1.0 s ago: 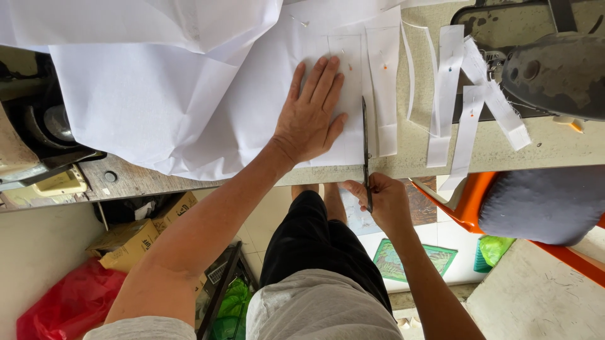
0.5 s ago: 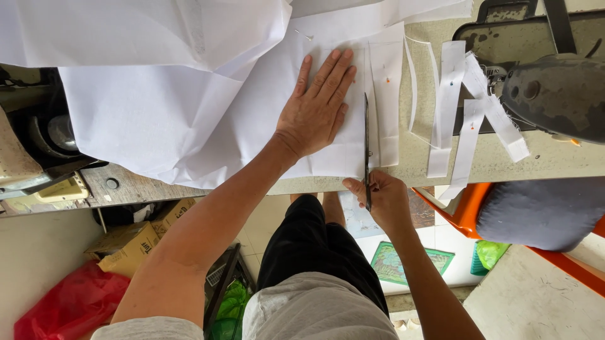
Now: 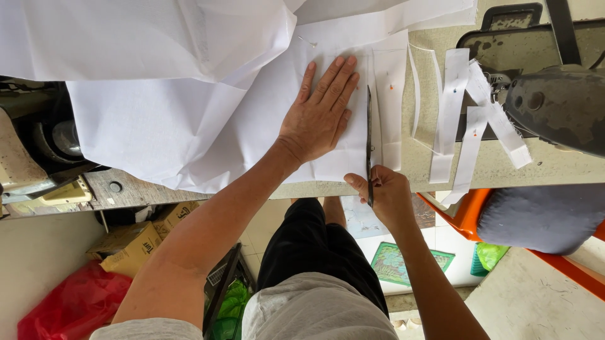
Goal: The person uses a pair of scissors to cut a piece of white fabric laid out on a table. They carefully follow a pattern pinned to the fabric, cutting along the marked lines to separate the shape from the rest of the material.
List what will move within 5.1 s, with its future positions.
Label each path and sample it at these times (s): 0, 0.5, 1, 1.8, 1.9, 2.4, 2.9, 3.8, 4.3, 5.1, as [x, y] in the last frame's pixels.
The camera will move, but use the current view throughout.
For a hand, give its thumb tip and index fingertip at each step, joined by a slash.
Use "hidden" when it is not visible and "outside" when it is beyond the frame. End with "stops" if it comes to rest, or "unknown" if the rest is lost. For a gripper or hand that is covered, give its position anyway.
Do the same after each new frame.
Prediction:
dark metal scissors: [369, 147] [369, 138] [370, 129] [370, 120] [370, 122] [358, 212] [362, 226] [358, 206] [358, 206] [358, 194]
left hand: [349, 110]/[358, 73] [350, 108]/[358, 72] [350, 107]/[359, 72] [349, 110]/[358, 72] [348, 111]/[359, 73] [348, 117]/[350, 89] [344, 141]/[345, 96] [346, 144]/[345, 94] [346, 143]/[343, 94] [337, 130]/[343, 90]
right hand: [347, 178]/[368, 195] [345, 169]/[367, 187] [346, 161]/[373, 179] [348, 150]/[365, 167] [349, 154]/[364, 169] [344, 239]/[368, 254] [351, 253]/[364, 264] [340, 235]/[361, 244] [343, 233]/[357, 246] [341, 222]/[361, 236]

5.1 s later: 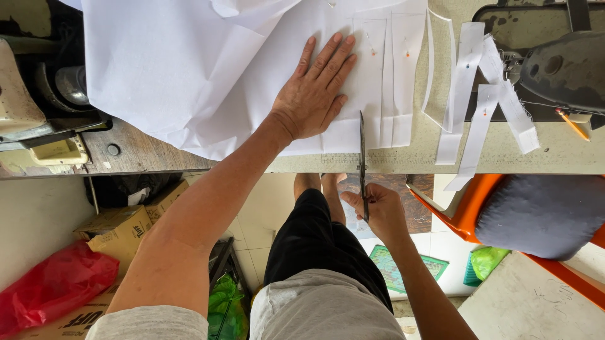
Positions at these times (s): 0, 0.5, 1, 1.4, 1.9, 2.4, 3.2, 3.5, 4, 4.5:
dark metal scissors: [363, 167] [363, 156] [362, 145] [362, 136] [362, 124] [362, 116] [359, 93] [360, 91] [358, 81] [367, 117]
left hand: [347, 96]/[356, 54] [347, 96]/[352, 53] [348, 94]/[352, 50] [348, 94]/[351, 49] [348, 93]/[351, 49] [345, 93]/[351, 48] [346, 92]/[350, 48] [346, 91]/[351, 47] [346, 91]/[352, 46] [341, 82]/[349, 45]
right hand: [344, 195]/[363, 211] [343, 184]/[365, 201] [344, 174]/[363, 190] [344, 165]/[361, 182] [343, 154]/[365, 172] [343, 146]/[360, 161] [339, 126]/[360, 142] [339, 123]/[358, 138] [339, 114]/[356, 130] [351, 153]/[373, 175]

